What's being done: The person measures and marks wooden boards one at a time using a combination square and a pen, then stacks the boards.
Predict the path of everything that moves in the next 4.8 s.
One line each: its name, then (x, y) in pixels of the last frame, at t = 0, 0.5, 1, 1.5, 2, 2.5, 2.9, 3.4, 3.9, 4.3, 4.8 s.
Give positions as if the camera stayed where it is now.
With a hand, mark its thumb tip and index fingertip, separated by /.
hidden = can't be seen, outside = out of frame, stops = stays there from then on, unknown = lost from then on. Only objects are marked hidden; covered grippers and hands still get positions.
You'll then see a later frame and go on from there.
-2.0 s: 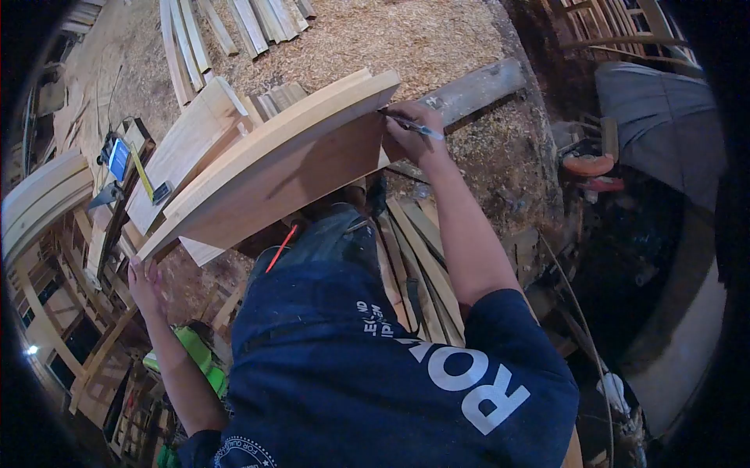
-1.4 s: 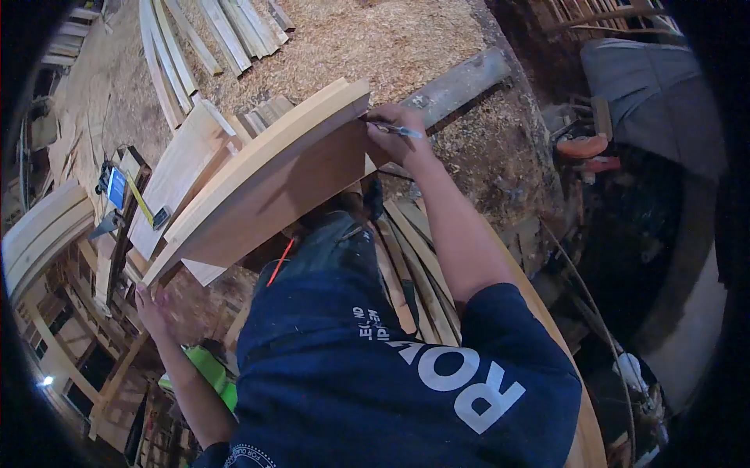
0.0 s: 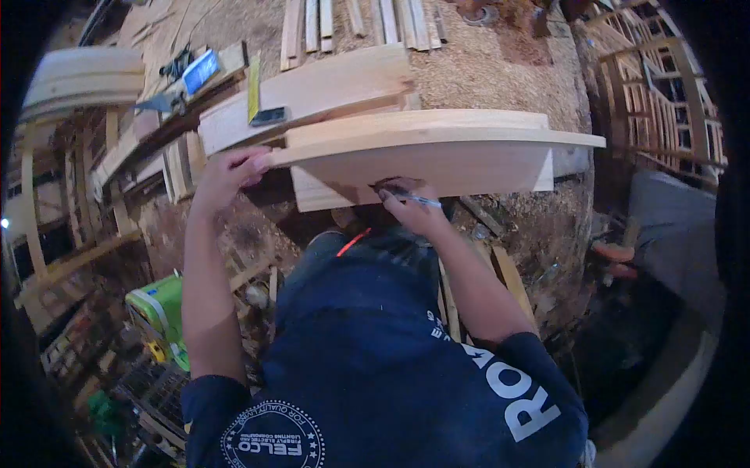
pen: (412, 198) (319, 185) (314, 186) (314, 187) (313, 186) (319, 187) (314, 184) (440, 235) (481, 132) (444, 139) (278, 77)
yellow try square with black handle: (254, 96) (254, 96) (254, 96) (254, 96) (254, 96) (254, 96) (254, 96) (254, 96) (254, 96) (261, 96) (228, 215)
curved wooden template board: (428, 137) (366, 136) (360, 139) (364, 139) (364, 139) (365, 137) (365, 134) (373, 137) (398, 130) (392, 140) (273, 103)
left hand: (264, 155)/(268, 153) (258, 163)/(263, 160) (257, 165)/(264, 161) (258, 164)/(263, 164) (258, 164)/(263, 162) (258, 165)/(263, 162) (258, 164)/(263, 159) (257, 166)/(262, 159) (235, 154)/(250, 162) (272, 113)/(267, 134) (247, 241)/(248, 239)
right hand: (384, 195)/(381, 186) (301, 180)/(297, 169) (298, 180)/(295, 171) (296, 180)/(294, 170) (296, 180)/(294, 171) (301, 180)/(297, 169) (297, 183)/(293, 170) (390, 205)/(397, 194) (464, 143)/(461, 124) (435, 138)/(418, 119) (268, 82)/(271, 68)

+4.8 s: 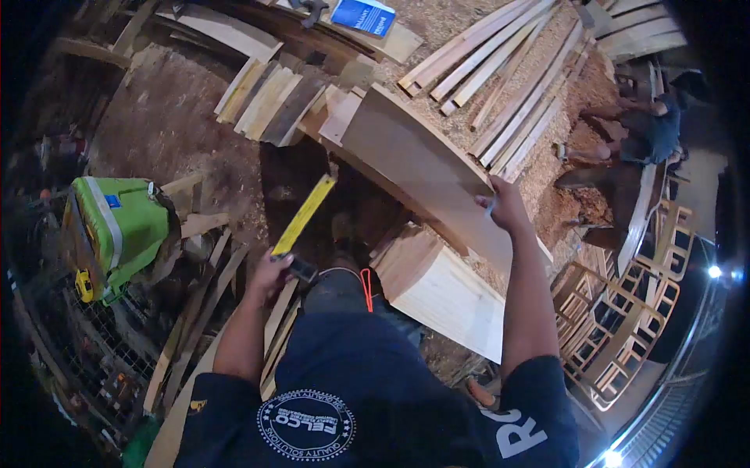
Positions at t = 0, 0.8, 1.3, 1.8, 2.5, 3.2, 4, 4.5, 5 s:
pen: (489, 211) (480, 331) (502, 392) (472, 398) (488, 369) (489, 371) (488, 372) (522, 374) (534, 347)
yellow try square with black handle: (299, 225) (456, 306) (531, 385) (502, 394) (520, 364) (524, 361) stops
curved wooden template board: (431, 175) (446, 175) stops
left hand: (291, 257)/(286, 250) (423, 311)/(423, 299) (480, 363)/(506, 353) (494, 362)/(516, 352) (485, 369)/(508, 360) stops
right hand: (478, 200)/(488, 190) (475, 323)/(476, 310) (507, 386)/(509, 384) (480, 392)/(478, 388) (493, 364)/(493, 360) (490, 365)/(492, 362) (490, 366)/(491, 362) (527, 366)/(519, 362) (538, 342)/(537, 336)

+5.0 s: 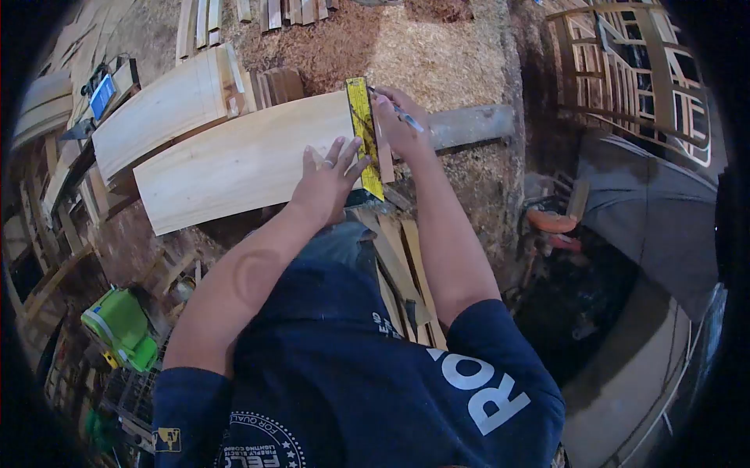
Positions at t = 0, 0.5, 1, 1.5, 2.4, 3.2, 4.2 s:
pen: (398, 111) (409, 199) (389, 95) (414, 221) (202, 199) (186, 204) (178, 197)
yellow try square with black handle: (366, 144) (365, 142) (366, 144) (366, 143) (157, 206) stops
right hand: (380, 99)/(379, 92) (391, 189)/(392, 191) (375, 89)/(377, 87) (393, 215)/(391, 207) (192, 204)/(195, 197) (184, 210)/(183, 206) (176, 205)/(176, 201)

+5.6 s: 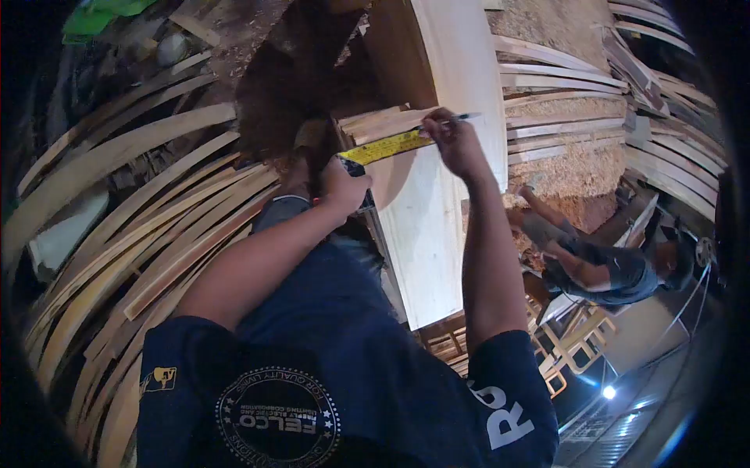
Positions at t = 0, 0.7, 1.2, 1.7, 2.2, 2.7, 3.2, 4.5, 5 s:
pen: (450, 121) (358, 143) (488, 130) (461, 205) (496, 169) (450, 307) (431, 303) (281, 63) (383, 111)
yellow try square with black handle: (381, 150) (405, 141) (390, 146) (420, 168) (492, 133) (486, 113) stops
pale wide wooden board: (416, 222) (416, 222) (416, 222) (416, 222) (416, 222) (426, 228) (428, 224) outside outside
left hand: (368, 175)/(346, 161) (372, 175)/(352, 163) (370, 174)/(350, 160) (407, 167)/(395, 160) (399, 154)/(411, 116) (397, 157)/(413, 123) (398, 154)/(405, 115) (342, 14)/(330, 33) outside
right hand: (427, 121)/(427, 122) (353, 145)/(359, 143) (476, 114)/(474, 108) (443, 202)/(463, 187) (500, 161)/(514, 162) (452, 305)/(458, 312) (438, 300)/(434, 311) (298, 29)/(314, 19) (381, 82)/(394, 82)

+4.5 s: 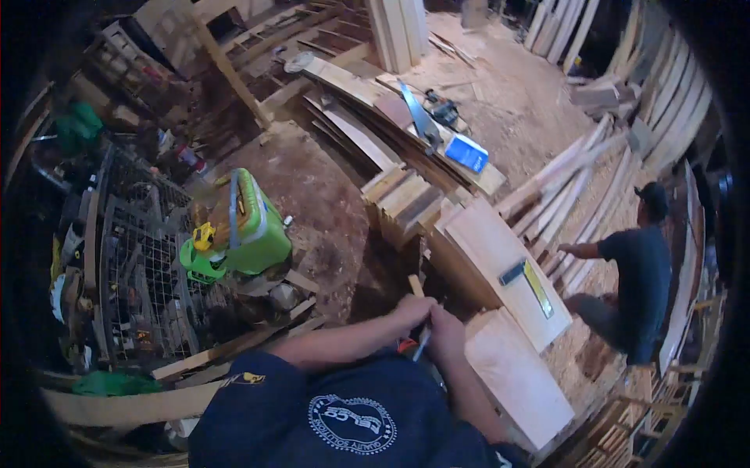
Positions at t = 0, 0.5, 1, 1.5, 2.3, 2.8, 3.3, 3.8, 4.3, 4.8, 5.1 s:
pen: (423, 339) (473, 336) (467, 310) (460, 283) (445, 321) (406, 430) (416, 439) (427, 448) (411, 435) (441, 436) (457, 441)
yellow try square with black handle: (532, 282) (532, 282) (532, 282) (532, 282) (532, 282) (532, 282) (532, 282) (532, 282) (538, 285) (573, 301) (576, 360)
curved wooden template board: (509, 270) (509, 270) (509, 270) (509, 270) (509, 270) (509, 270) (509, 270) (509, 270) (516, 291) (559, 298) (565, 341)
pale wide wooden board: (418, 292) (371, 255) (341, 184) (371, 165) (381, 182) (375, 179) (375, 179) (375, 179) hidden hidden hidden
left hand: (438, 301)/(435, 312) (366, 247)/(362, 247) (341, 191)/(338, 191) (363, 171)/(364, 171) (368, 191)/(371, 185) (412, 243)/(415, 239) (481, 318)/(480, 312) (522, 279)/(537, 257) (526, 273)/(531, 263) (562, 288)/(566, 272) (568, 347)/(575, 334)
right hand: (425, 321)/(428, 312) (467, 321)/(472, 315) (428, 310)/(433, 316) (451, 271)/(458, 279) (439, 305)/(442, 313) (408, 420)/(407, 419) (399, 435)/(392, 438) (437, 436)/(424, 437) (425, 429)/(409, 430) (446, 430)/(440, 432) (466, 435)/(458, 438)

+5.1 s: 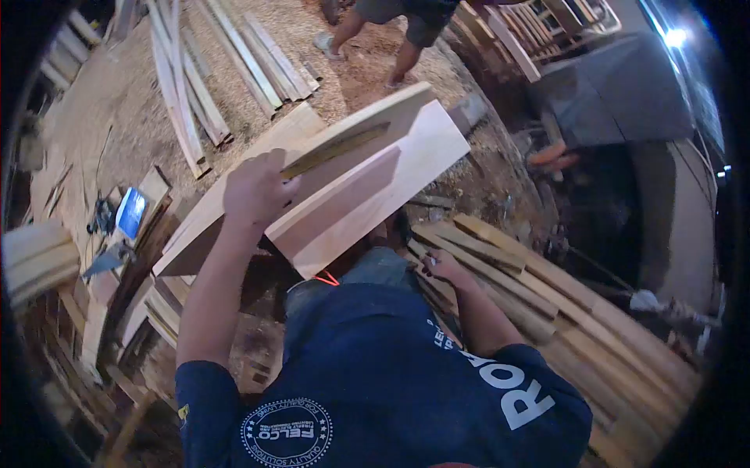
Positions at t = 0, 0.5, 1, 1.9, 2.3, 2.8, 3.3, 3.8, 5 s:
pen: (428, 264) (495, 224) (450, 232) (324, 253) (319, 249) (319, 248) (319, 249) (321, 243) (453, 229)
yellow try square with black handle: (325, 153) (425, 138) (407, 155) (264, 192) (273, 200) (276, 199) (276, 200) (274, 199) (278, 175)
curved wooden template board: (293, 170) (393, 152) (382, 155) (339, 194) (332, 199) (334, 198) (333, 201) (331, 203) (366, 175)
left hand: (295, 179)/(277, 167) (404, 160)/(396, 145) (390, 178)/(381, 158) (277, 212)/(268, 209) (275, 213)/(269, 213) (279, 212)/(273, 212) (279, 215)/(274, 212) (278, 217)/(274, 214) (288, 207)/(272, 204)
right hand: (421, 256)/(424, 260) (491, 217)/(490, 222) (471, 235)/(475, 225) (307, 261)/(303, 253) (299, 253)/(295, 249) (298, 254)/(295, 246) (296, 254)/(293, 248) (298, 252)/(294, 243) (438, 228)/(437, 225)

